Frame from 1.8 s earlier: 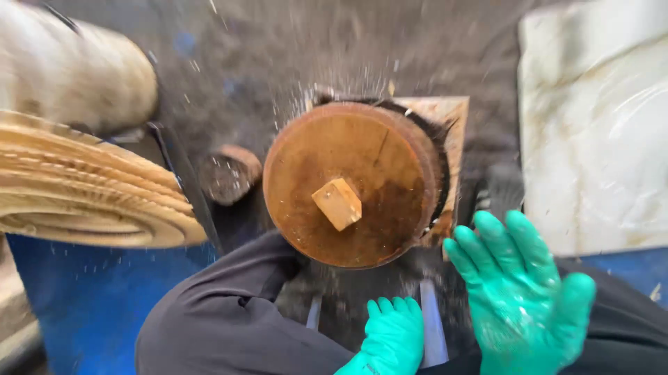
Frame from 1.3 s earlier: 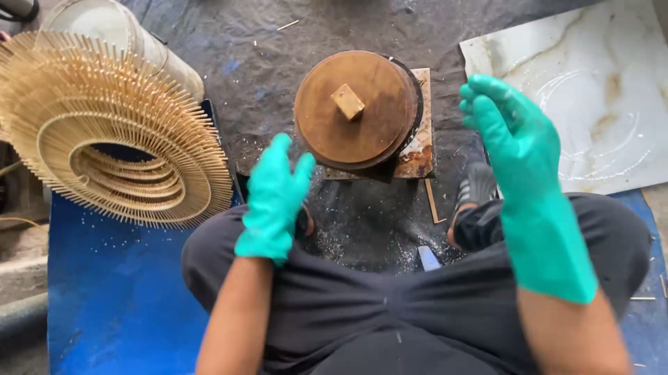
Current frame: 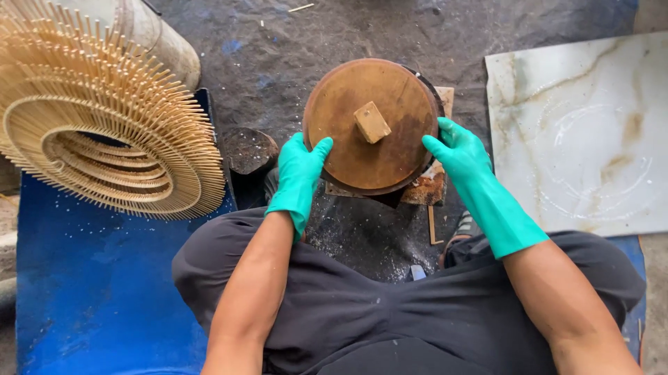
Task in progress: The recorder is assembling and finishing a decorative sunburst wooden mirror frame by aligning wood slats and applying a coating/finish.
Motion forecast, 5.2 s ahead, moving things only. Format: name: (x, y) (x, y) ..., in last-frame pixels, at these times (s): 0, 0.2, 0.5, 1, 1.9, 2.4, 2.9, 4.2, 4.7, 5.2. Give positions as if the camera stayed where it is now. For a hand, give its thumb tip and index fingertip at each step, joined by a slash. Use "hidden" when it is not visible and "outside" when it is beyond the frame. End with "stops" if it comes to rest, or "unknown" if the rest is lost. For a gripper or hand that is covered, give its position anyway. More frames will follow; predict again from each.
round wooden turntable with center block: (371, 126) (373, 129) (374, 129) (377, 128) (385, 140) stops
sunburst wooden mirror frame: (104, 158) (104, 158) (104, 158) (104, 158) (104, 158) (101, 168) (97, 169) (394, 137) (392, 126) (387, 135)
left hand: (331, 142)/(322, 134) (332, 143)/(320, 137) (336, 145)/(320, 143) (340, 142)/(323, 133) (313, 147)/(288, 140) (138, 169)/(100, 173) (149, 156)/(119, 149) (328, 196)/(310, 169) (288, 147)/(246, 138) (398, 75)/(391, 40)
right hand: (428, 142)/(433, 123) (431, 141)/(437, 123) (423, 144)/(435, 123) (421, 148)/(448, 123) (435, 144)/(452, 123) unknown

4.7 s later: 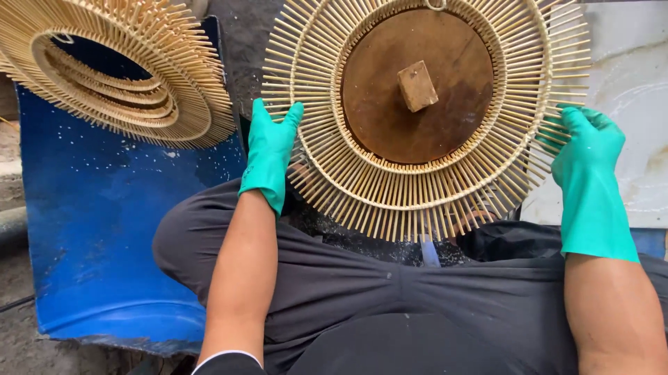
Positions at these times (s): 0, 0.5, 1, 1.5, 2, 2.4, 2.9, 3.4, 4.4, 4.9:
sunburst wooden mirror frame: (420, 89) (419, 95) (413, 97) (419, 95) (414, 101) (416, 101) (414, 104) (409, 102) (393, 100) (404, 98)
left hand: (302, 107)/(259, 96) (431, 24)/outside (422, 9)/(416, 4) (434, 15)/outside outside (428, 3)/outside (439, 10)/(415, 9) (297, 111)/(248, 97) (374, 33)/(347, 35) (386, 22)/(360, 27)
right hand: (571, 110)/(573, 109) (569, 109)/(570, 107) (560, 119)/(562, 116) (559, 120)/(560, 119) (563, 119)/(566, 116) (561, 121)/(562, 121) (560, 120)/(560, 120) (558, 124)/(558, 124) (395, 31)/(436, 23) (397, 26)/(433, 24)

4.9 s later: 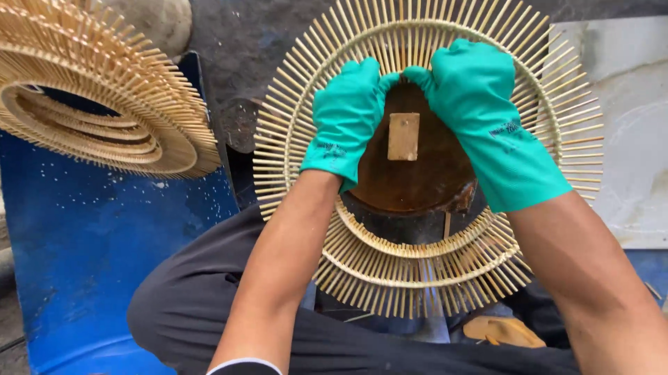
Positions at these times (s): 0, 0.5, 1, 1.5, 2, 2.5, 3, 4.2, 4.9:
sunburst wooden mirror frame: (415, 158) (424, 184) (443, 150) (438, 157) (433, 161) (441, 159) (430, 163) (426, 143) (425, 130)
left hand: (398, 79)/(369, 82) (391, 94)/(367, 93) (344, 102)/(355, 101) (379, 105)/(374, 94) (367, 95)/(364, 92) (376, 112)/(373, 104) (372, 130)/(358, 94) (309, 128)/(302, 114) (297, 131)/(254, 118)
right hand: (408, 82)/(447, 82) (479, 101)/(513, 98) (620, 175)/(597, 177) (468, 82)/(492, 53) (379, 92)/(409, 81) (600, 211)/(582, 211) (613, 125)/(598, 131) (591, 105)/(593, 100) (590, 79)/(595, 72)

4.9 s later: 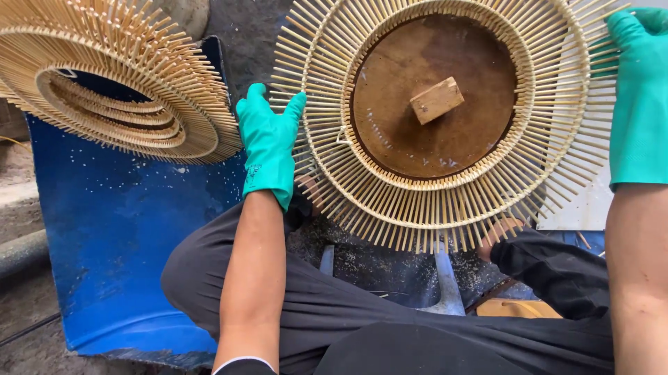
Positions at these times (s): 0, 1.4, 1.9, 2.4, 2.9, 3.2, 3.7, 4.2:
round wooden turntable with center block: (434, 99) (434, 99) (434, 99) (434, 99) (434, 99) (434, 99) (420, 99) (424, 104)
sunburst wooden mirror frame: (436, 95) (426, 70) (426, 70) (426, 70) (426, 70) (426, 70) (418, 88) (422, 92)
long flat rusty metal blade: hidden (543, 274) (541, 273) (549, 279) (566, 290) (584, 302) (496, 260) (518, 235)
left hand: (304, 99)/(262, 88) (432, 133)/(381, 72) (449, 118)/(405, 90) (429, 123)/(355, 67) (431, 152)/(371, 69) (426, 153)/(381, 66) (438, 152)/(375, 68) (437, 155)/(378, 69)

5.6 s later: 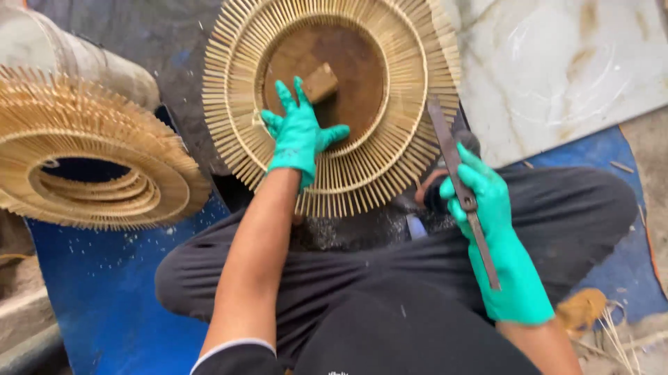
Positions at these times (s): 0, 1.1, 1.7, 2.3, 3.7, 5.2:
long flat rusty metal blade: (463, 194) (526, 125) (440, 165) (492, 168) (496, 198) (465, 191)
left hand: (351, 133)/(294, 79) (345, 141)/(297, 83) (342, 147)/(303, 85) (344, 137)/(297, 82) (341, 139)/(300, 78) (336, 146)/(302, 87)
right hand: (471, 171)/(466, 148) (496, 107)/(496, 99) (439, 147)/(428, 129) (442, 154)/(440, 139) (414, 166)/(416, 158) (471, 165)/(472, 139)

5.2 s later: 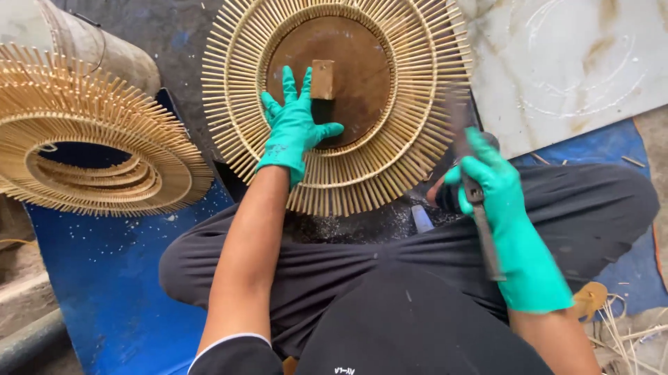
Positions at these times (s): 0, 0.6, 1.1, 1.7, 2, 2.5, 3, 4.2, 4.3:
long flat rusty metal blade: (474, 190) (438, 167) (467, 193) (467, 192) (440, 178) (467, 200) (450, 185) (479, 216) (473, 200)
left hand: (341, 138)/(307, 74) (348, 126)/(297, 72) (338, 131)/(294, 69) (333, 132)/(304, 67) (341, 121)/(292, 63) (332, 123)/(296, 57) (337, 124)/(295, 68) (341, 130)/(301, 61) (338, 135)/(306, 61)
right hand: (482, 163)/(485, 135) (443, 146)/(446, 119) (477, 162)/(480, 134) (463, 181)/(464, 149) (428, 146)/(418, 121) (460, 177)/(450, 154) (446, 160)/(444, 131) (468, 183)/(458, 156) (481, 185)/(476, 156)

